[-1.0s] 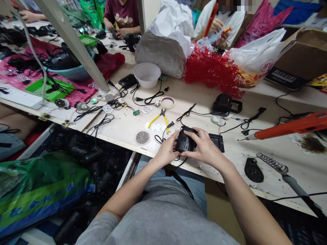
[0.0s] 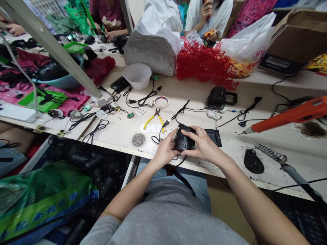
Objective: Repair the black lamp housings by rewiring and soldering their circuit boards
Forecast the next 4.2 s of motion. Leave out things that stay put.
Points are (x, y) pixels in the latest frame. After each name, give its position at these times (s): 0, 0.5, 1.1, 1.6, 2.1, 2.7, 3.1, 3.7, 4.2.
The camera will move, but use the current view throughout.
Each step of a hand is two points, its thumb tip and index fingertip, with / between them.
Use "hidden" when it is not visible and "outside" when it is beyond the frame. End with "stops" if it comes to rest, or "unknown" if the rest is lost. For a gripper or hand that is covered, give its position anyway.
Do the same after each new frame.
black lamp housing with bracket and cord: (184, 139) (186, 137) (175, 132) (165, 125) (164, 125) (164, 130) (166, 129) (169, 131) (167, 124)
left hand: (178, 153)/(176, 129) (193, 142)/(177, 120) (177, 136)/(174, 129) (162, 121)/(164, 121) (163, 127)/(165, 121) (164, 135)/(167, 119) (171, 144)/(169, 131) unknown
right hand: (181, 152)/(180, 131) (183, 151)/(186, 129) (172, 143)/(175, 133) (171, 139)/(176, 130) (176, 136)/(177, 141) (177, 139)/(178, 144) (175, 136)/(171, 125) (168, 140)/(181, 119) (169, 137)/(178, 126)

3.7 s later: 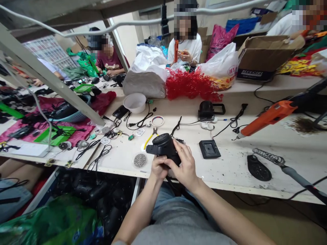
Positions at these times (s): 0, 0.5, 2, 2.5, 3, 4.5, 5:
black lamp housing with bracket and cord: (165, 148) (162, 142) (186, 173) (185, 157) (158, 157) hidden (75, 135)

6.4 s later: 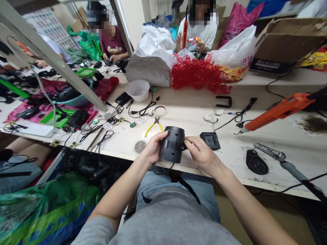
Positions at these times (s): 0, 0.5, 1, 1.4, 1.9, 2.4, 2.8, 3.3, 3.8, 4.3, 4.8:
black lamp housing with cord: (172, 144) (185, 162) (184, 156) (180, 149) (180, 145) (181, 148) (182, 150) (182, 151) (184, 154) (183, 153) (178, 154)
orange electric screwdriver: (277, 112) (278, 111) (278, 111) (279, 110) (247, 121) (231, 140) (222, 146) (203, 144) (205, 128) (195, 128) (214, 132)
left hand: (168, 131)/(173, 136) (190, 162)/(181, 140) (191, 154)/(184, 142) (187, 146)/(184, 134) (189, 150)/(178, 131) (185, 155)/(181, 138) (186, 157)/(182, 141) (185, 155)/(182, 143) (189, 159)/(183, 145) (187, 158)/(182, 146) (176, 165)/(175, 142)

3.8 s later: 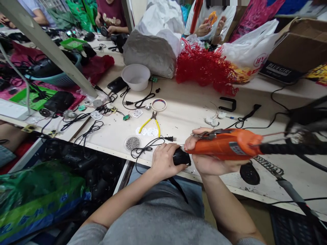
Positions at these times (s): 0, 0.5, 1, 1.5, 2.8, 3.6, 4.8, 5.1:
black lamp housing with cord: (180, 157) (179, 155) (173, 157) (165, 159) (173, 154) (177, 151) stops
orange electric screwdriver: (222, 146) (205, 139) hidden (148, 149) (189, 187) (279, 121) (292, 138) (292, 138)
left hand: (185, 164)/(181, 148) (182, 162)/(179, 148) (170, 168)/(172, 144) (166, 167)/(163, 149) (169, 162)/(167, 149) (175, 166)/(166, 149) (170, 164)/(166, 144) (170, 164)/(166, 143)
right hand: (253, 164)/(198, 133) (223, 159)/(189, 135) (282, 189)/(202, 139) (191, 157)/(163, 136) (212, 191)/(176, 159) (260, 128)/(277, 122) (170, 158)/(176, 138) (170, 158)/(177, 138)

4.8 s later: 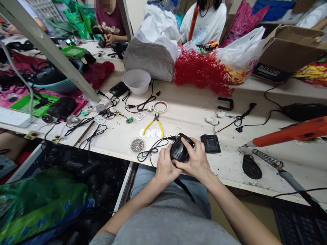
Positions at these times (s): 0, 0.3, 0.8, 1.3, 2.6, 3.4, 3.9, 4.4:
black curved housing cover: (180, 147) (181, 148) (182, 145) (193, 114) stops
left hand: (175, 164)/(171, 144) (176, 164)/(170, 143) (177, 162)/(169, 141) (182, 160)/(172, 143) (188, 157)/(174, 138) (186, 158)/(174, 139) (186, 160)/(181, 142) (186, 161)/(178, 143)
right hand: (176, 157)/(181, 138) (175, 158)/(181, 138) (178, 158)/(184, 136) (186, 118)/(195, 106) (192, 148)/(190, 147) (190, 146)/(187, 147) (189, 148)/(185, 148) (188, 150)/(186, 150)

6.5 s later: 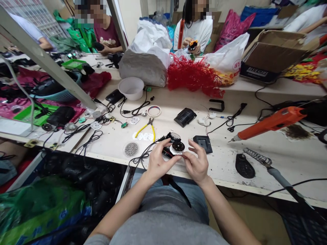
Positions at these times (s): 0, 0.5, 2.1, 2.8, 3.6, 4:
orange electric screwdriver: (269, 123) (269, 123) (253, 125) (267, 141) (250, 138) (250, 136)
round black and white LED module: (177, 147) (206, 142) (196, 151) stops
left hand: (180, 155)/(170, 138) (184, 156)/(177, 141) (200, 158)/(196, 145) stops
right hand: (186, 153)/(182, 154) (212, 150)/(207, 148) (232, 127)/(254, 115) (312, 162)/(235, 128) (276, 158)/(220, 129) (277, 156)/(219, 130)

